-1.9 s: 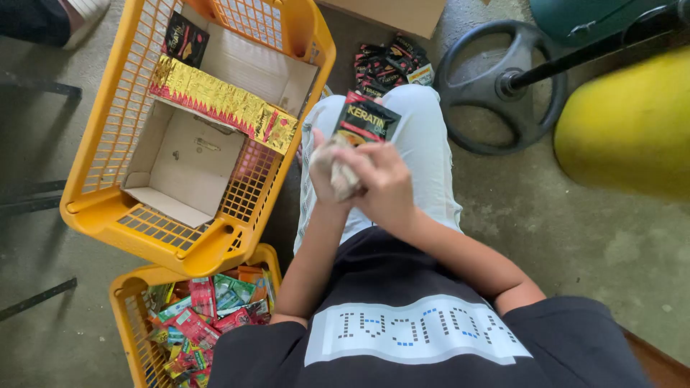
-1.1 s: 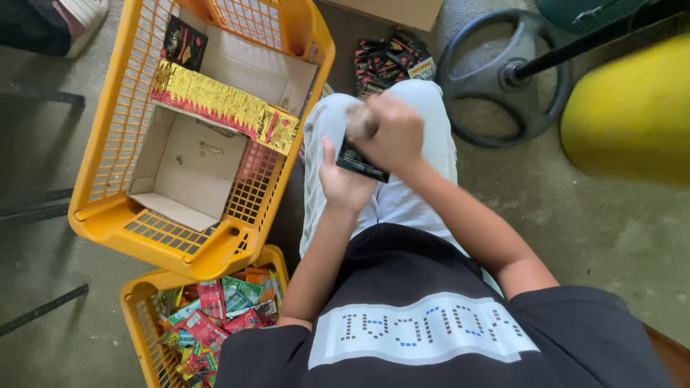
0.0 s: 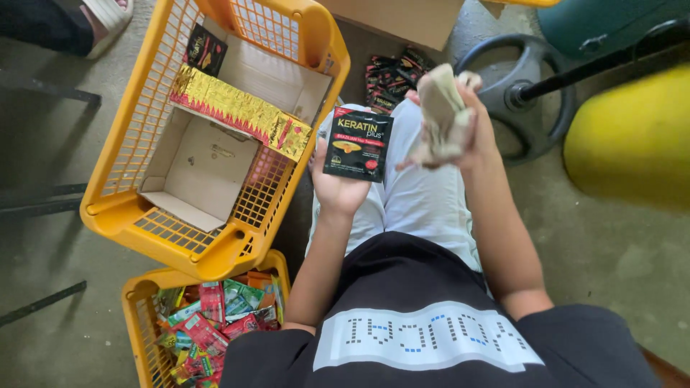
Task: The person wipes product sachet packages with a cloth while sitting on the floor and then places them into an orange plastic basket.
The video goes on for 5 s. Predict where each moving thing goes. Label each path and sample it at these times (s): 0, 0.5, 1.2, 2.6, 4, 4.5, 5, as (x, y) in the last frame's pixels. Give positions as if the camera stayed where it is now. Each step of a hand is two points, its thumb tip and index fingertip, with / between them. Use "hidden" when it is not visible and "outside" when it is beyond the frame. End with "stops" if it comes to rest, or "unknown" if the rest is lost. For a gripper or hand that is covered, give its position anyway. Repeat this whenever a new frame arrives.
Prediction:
beige wiping cloth: (442, 116) (411, 147) (418, 179) (338, 185) (366, 131) (372, 122) (372, 191)
black Keratin Plus sachet: (358, 144) (386, 149) (391, 124) (378, 152) (363, 170) (353, 158) (344, 143)
left hand: (318, 140)/(346, 124) (396, 150)/(374, 109) (345, 140)/(377, 129) (351, 138)/(368, 110) (338, 151)/(360, 137) (313, 144)/(345, 122) (310, 131)/(338, 112)
right hand: (461, 81)/(430, 86) (428, 123)/(404, 122) (403, 198)/(409, 152) (332, 196)/(335, 172) (361, 151)/(364, 110) (375, 131)/(372, 101) (367, 200)/(359, 179)

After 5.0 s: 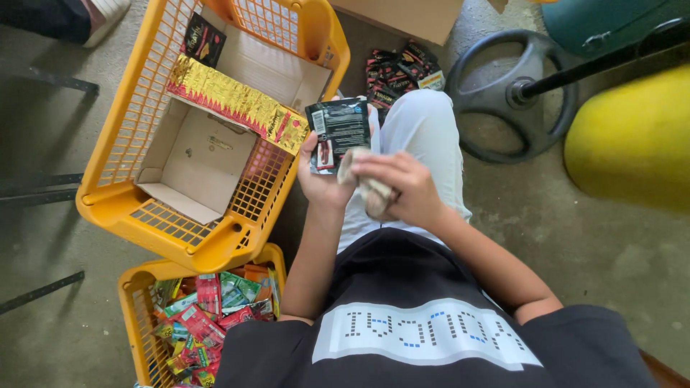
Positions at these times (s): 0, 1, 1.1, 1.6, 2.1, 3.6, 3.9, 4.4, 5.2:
beige wiping cloth: (367, 183) (357, 168) (363, 166) (364, 160) (370, 145) (403, 150) (435, 142) (413, 188) (411, 199)
black Keratin Plus sachet: (340, 135) (362, 129) (358, 133) (353, 141) (349, 158) (391, 171) (396, 173) (363, 166) (365, 166)
left hand: (305, 122)/(334, 103) (370, 176)/(365, 141) (371, 173)/(367, 143) (365, 172)/(373, 151) (371, 183)/(374, 159) (382, 180)/(395, 146) (411, 188)/(377, 136) (360, 167)/(333, 121) (366, 157)/(357, 156)
right hand: (361, 192)/(353, 170) (355, 172)/(341, 151) (355, 176)/(349, 149) (356, 160)/(356, 133) (364, 149)/(364, 124) (405, 130)/(405, 114) (438, 117)/(428, 124) (397, 176)/(387, 156) (405, 190)/(379, 163)

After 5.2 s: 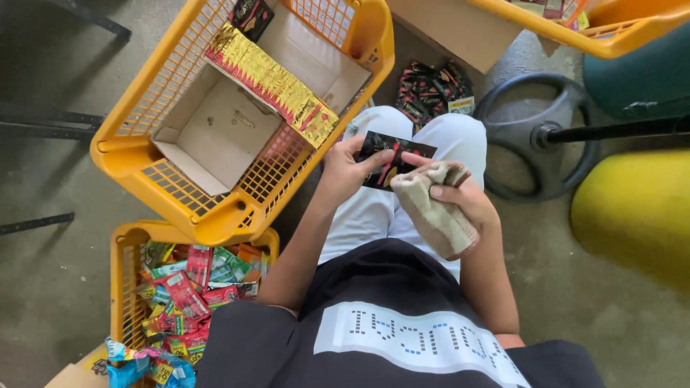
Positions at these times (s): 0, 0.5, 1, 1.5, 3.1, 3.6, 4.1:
beige wiping cloth: (434, 207) (462, 187) (565, 152) (530, 151) (513, 156) stops
black Keratin Plus sachet: (395, 164) (387, 142) outside (262, 7) (268, 8) stops
left hand: (398, 155)/(388, 152) (382, 143)/(377, 133) outside (252, 8)/(255, 2) outside unknown
right hand: (432, 197)/(408, 164) (457, 162)/(449, 133) (589, 136)/(582, 125) (550, 131)/(552, 135) (523, 141)/(528, 144) stops

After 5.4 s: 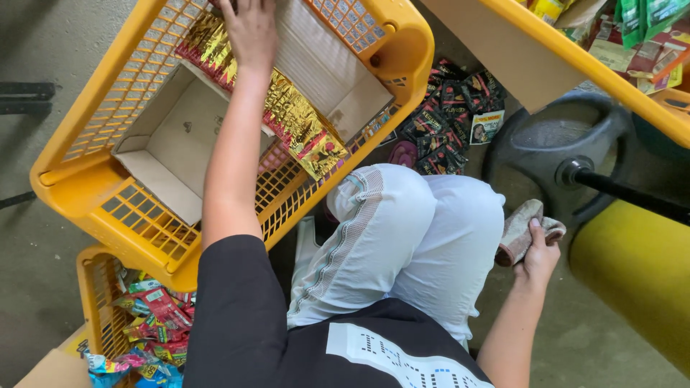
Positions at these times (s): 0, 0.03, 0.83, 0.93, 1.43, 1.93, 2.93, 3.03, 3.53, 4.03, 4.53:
beige wiping cloth: (524, 232) (524, 232) (519, 231) (519, 230) (438, 164) (428, 154) (481, 157) (512, 183) (549, 366) (570, 372) (496, 294)
black Keratin Plus sachet: (223, 5) (224, 6) outside outside outside stops
black Keratin Plus sachet: hidden hidden hidden hidden hidden hidden hidden (520, 149) (502, 306) (455, 290) (443, 265)
left hand: (275, 8)/outside (275, 8)/outside (274, 14)/outside (273, 13)/outside (318, 112)/(298, 83) (314, 175)/(302, 154) (327, 175)/(333, 162) (338, 181)/(347, 167) (463, 232)/(512, 216) (428, 261)/(503, 247) (437, 235)/(469, 241)
right hand: (538, 224)/(540, 222) (537, 224)/(540, 222) (533, 223)/(538, 221) (534, 222)/(537, 220) (431, 176)/(445, 139) (429, 156)/(429, 133) (482, 168)/(492, 151) (514, 186)/(525, 172) (548, 364)/(552, 309) (598, 386)/(681, 379) (474, 287)/(507, 296)

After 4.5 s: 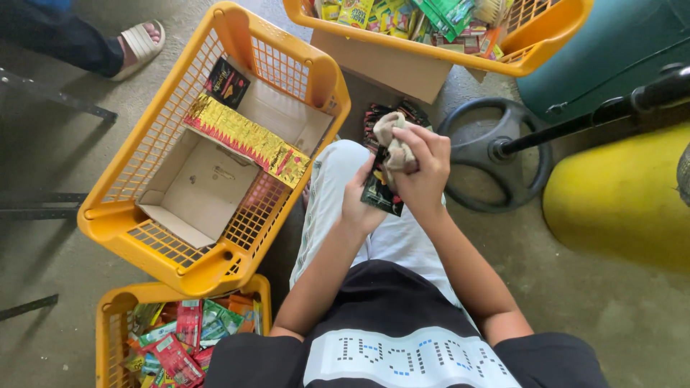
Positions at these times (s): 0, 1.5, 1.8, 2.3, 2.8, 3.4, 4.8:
beige wiping cloth: (395, 142) (395, 150) (368, 191) (381, 178) (367, 218) (398, 193) (411, 172)
black Keratin Plus sachet: (385, 183) (378, 173) (377, 152) (379, 170) (372, 159) (366, 160) (363, 160)
left hand: (368, 159)/(391, 155) (358, 148)/(384, 139) (344, 119)/(379, 114) (363, 150)/(388, 142) (351, 161)/(373, 157) (362, 160)/(373, 154) (348, 162)/(370, 154)
right hand: (387, 154)/(392, 130) (386, 152)/(399, 128) (353, 197)/(360, 172) (373, 180)/(375, 153) (355, 223)/(356, 200) (385, 196)/(391, 171) (405, 168)/(412, 149)

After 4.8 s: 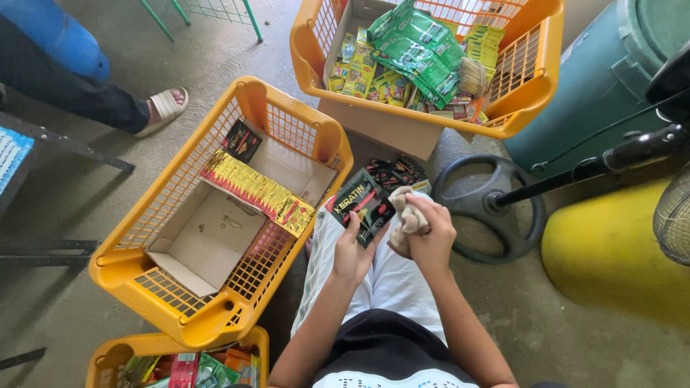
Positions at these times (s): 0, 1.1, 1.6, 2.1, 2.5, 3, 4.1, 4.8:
beige wiping cloth: (406, 219) (400, 219) (383, 247) (382, 251) (392, 238) (400, 227) (446, 222) (370, 230)
black Keratin Plus sachet: (362, 207) (375, 224) (367, 216) (363, 211) (371, 220) (379, 229) (369, 216) (380, 204)
left hand: (349, 209)/(369, 201) (362, 227)/(384, 214) (355, 225)/(369, 207) (354, 224)/(364, 204) (371, 228)/(380, 208) (382, 236)/(387, 216) (360, 217)/(369, 200) (338, 217)/(367, 203)
right hand: (401, 215)/(407, 198) (396, 217)/(401, 197) (377, 243)/(381, 224) (374, 246)/(378, 228) (384, 239)/(391, 219) (394, 229)/(397, 208) (444, 214)/(458, 190) (360, 239)/(364, 214)

